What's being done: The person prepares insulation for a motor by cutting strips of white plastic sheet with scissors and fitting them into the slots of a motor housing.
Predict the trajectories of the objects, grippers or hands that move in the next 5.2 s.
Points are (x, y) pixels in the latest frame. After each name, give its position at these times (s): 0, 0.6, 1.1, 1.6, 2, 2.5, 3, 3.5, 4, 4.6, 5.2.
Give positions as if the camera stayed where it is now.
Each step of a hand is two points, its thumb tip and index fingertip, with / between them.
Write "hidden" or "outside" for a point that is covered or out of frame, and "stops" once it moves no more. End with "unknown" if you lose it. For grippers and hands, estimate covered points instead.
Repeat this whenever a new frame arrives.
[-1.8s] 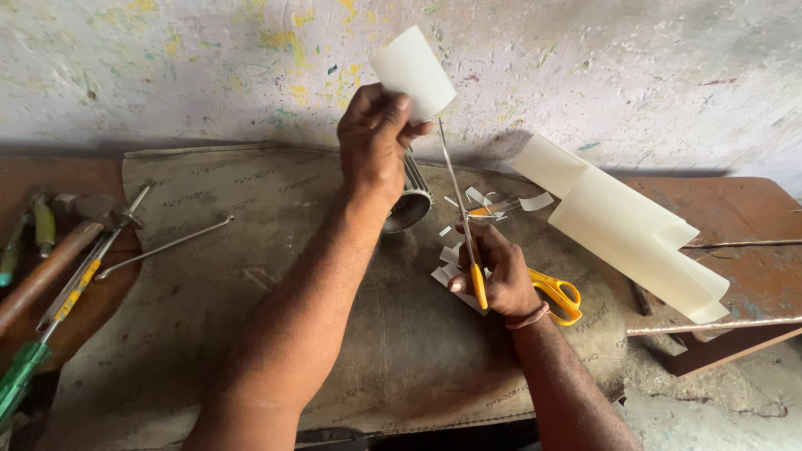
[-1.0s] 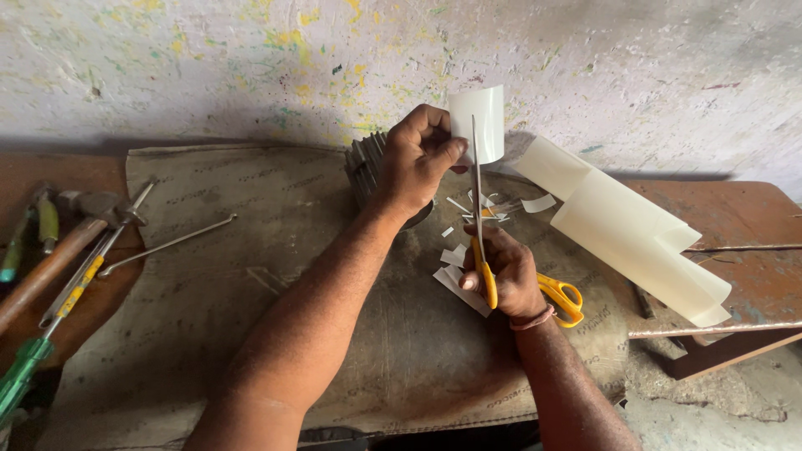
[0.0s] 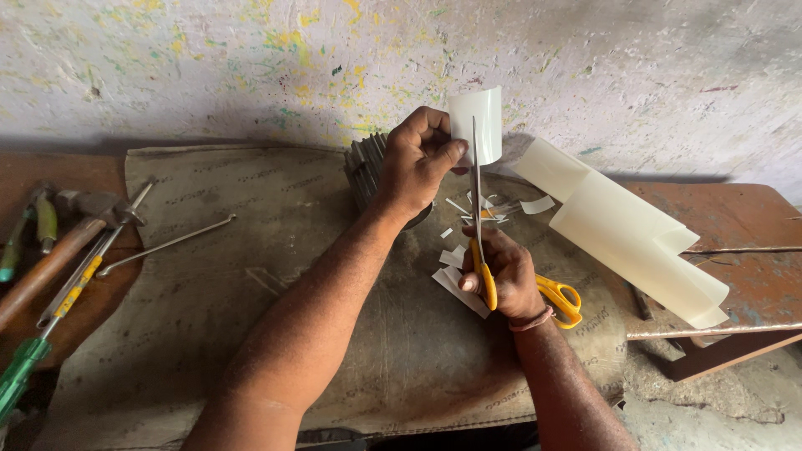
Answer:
yellow-handled scissors: (480, 236) (479, 236) (480, 237) (488, 234) (480, 238) (478, 240) (527, 202) (512, 217) (467, 209) (461, 219) (459, 219)
small white plastic sheet piece: (476, 127) (476, 127) (474, 123) (495, 148) (482, 153) (493, 161) (491, 222) (445, 86) (507, 8) (479, 107) (469, 108)
left hand: (461, 142)/(454, 136) (461, 143)/(455, 137) (464, 146)/(459, 134) (481, 166)/(477, 149) (466, 154)/(467, 153) (461, 156)/(462, 153) (490, 233)/(476, 214) (442, 90)/(433, 74) (478, 47)/(471, 24) (456, 125)/(454, 105) (448, 125)/(446, 106)
right hand: (460, 288)/(465, 229) (458, 286)/(464, 234) (457, 285)/(465, 236) (462, 279)/(472, 230) (458, 287)/(466, 237) (457, 288)/(465, 241) (507, 214)/(521, 199) (473, 252)/(497, 207) (437, 254)/(457, 193) (436, 263)/(445, 215) (438, 263)/(442, 215)

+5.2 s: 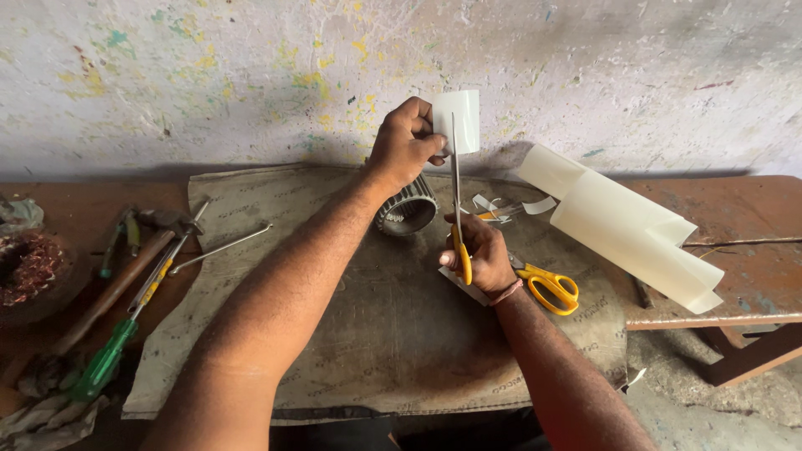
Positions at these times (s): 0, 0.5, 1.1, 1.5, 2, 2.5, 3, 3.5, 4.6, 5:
yellow-handled scissors: (459, 219) (459, 219) (459, 219) (459, 219) (461, 215) (461, 217) (459, 218) (458, 219) (510, 214) (466, 230)
small white plastic sheet piece: (457, 121) (457, 121) (458, 123) (458, 123) (462, 133) (463, 137) (458, 137) (462, 147) (442, 125) (449, 88)
left hand: (441, 138)/(437, 122) (442, 138)/(438, 122) (443, 139)/(441, 123) (444, 140)/(441, 124) (448, 151)/(447, 133) (448, 126)/(447, 133) (447, 126)/(446, 131) (443, 136)/(443, 137) (444, 129)/(433, 101) (444, 97)/(442, 98)
right hand: (440, 259)/(446, 217) (438, 258)/(445, 218) (440, 257)/(444, 221) (438, 256)/(445, 223) (439, 254)/(449, 219) (440, 257)/(448, 223) (438, 257)/(449, 225) (439, 260)/(445, 230) (482, 252)/(489, 214) (448, 272)/(453, 222)

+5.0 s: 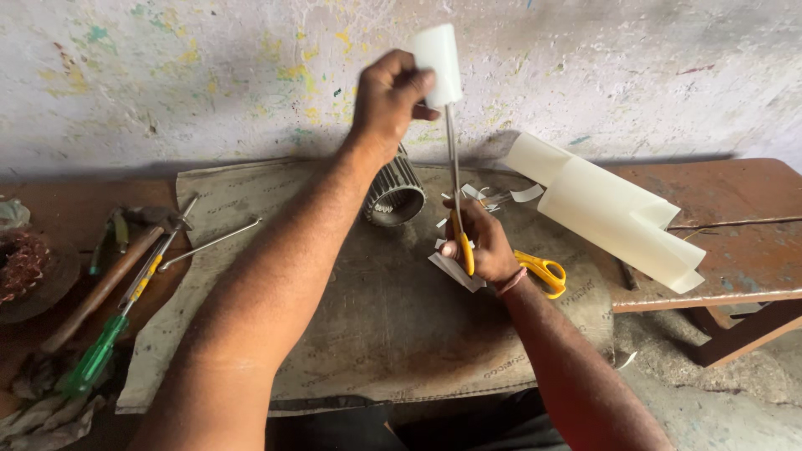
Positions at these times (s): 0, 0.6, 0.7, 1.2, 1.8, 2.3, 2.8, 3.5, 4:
small white plastic sheet piece: (437, 65) (453, 112) (454, 111) (452, 110) (454, 113) (452, 112) (460, 132) (450, 138) (450, 132)
left hand: (433, 75)/(430, 76) (442, 123)/(439, 109) (442, 123)/(440, 109) (442, 124)/(438, 110) (443, 126)/(439, 111) (442, 126)/(439, 111) (450, 145)/(448, 129) (442, 124)/(439, 123) (442, 121)/(437, 122)

